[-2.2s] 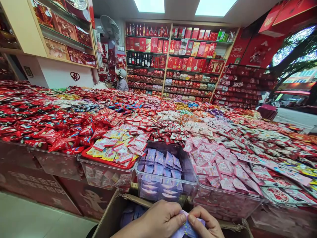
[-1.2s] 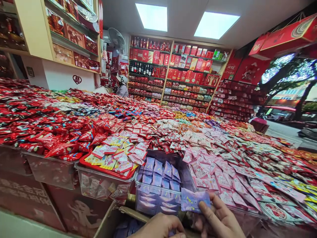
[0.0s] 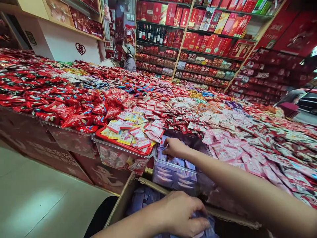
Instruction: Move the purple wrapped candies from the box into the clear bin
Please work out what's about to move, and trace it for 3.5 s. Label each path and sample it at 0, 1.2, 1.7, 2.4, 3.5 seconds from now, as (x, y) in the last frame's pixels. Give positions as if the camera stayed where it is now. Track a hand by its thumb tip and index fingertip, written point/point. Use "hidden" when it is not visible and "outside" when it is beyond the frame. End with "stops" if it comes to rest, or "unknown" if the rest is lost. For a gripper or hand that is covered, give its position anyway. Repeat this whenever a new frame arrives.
purple wrapped candy: hidden (198, 209) (205, 202) (208, 202) (223, 204)
left hand: (209, 226)/(208, 215) (206, 199)/(203, 190) (212, 210)/(207, 205) (211, 211)/(208, 194) (217, 209)/(219, 193)
right hand: (164, 154)/(163, 149) (208, 217)/(205, 224) (214, 214)/(210, 210) (221, 211)/(222, 203) (229, 208)/(228, 205)

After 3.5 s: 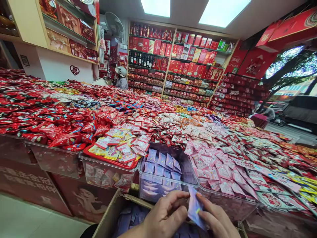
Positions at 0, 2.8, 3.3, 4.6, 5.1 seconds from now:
purple wrapped candy: (196, 208) hidden (189, 207) (192, 218) (183, 167)
left hand: (189, 212)/(193, 199) (185, 219)/(186, 215) (191, 219)/(191, 199) (188, 210)/(188, 214) (187, 229)/(188, 227)

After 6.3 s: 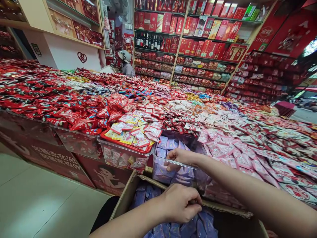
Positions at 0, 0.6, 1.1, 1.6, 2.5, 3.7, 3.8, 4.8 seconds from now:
right hand: (167, 170)/(167, 165) (168, 174)/(167, 166) (169, 162)/(168, 159) (184, 152)/(178, 152) (185, 159)/(183, 159) (181, 151)/(182, 149) (182, 152)/(182, 149) (185, 157)/(185, 156)

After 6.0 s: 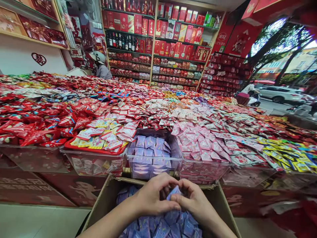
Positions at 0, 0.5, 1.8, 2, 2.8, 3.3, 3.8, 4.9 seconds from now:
purple wrapped candy: (174, 194) (173, 187) (173, 183) (175, 183) (172, 189) stops
left hand: (179, 212)/(180, 187) (173, 177)/(170, 182) (178, 190)/(175, 178) (178, 193)/(175, 182) (169, 197)/(167, 193) stops
right hand: (174, 197)/(177, 193) (178, 186)/(175, 183) (179, 194)/(179, 183) (179, 193)/(180, 187) (157, 151)/(158, 148) (154, 149)/(150, 142) (154, 154)/(153, 145) (160, 149)/(158, 143)

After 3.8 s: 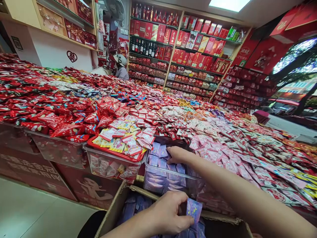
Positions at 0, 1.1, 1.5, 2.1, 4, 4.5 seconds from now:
purple wrapped candy: (194, 212) (194, 213) (194, 213) (194, 214) hidden (175, 158)
left hand: (190, 222)/(187, 217) (191, 223)/(186, 217) (190, 223)/(186, 217) (190, 223)/(185, 217) outside/(203, 237) outside/(196, 236)
right hand: (169, 164)/(168, 153) (177, 159)/(174, 152) (178, 167)/(175, 154) (180, 163)/(178, 155) unknown

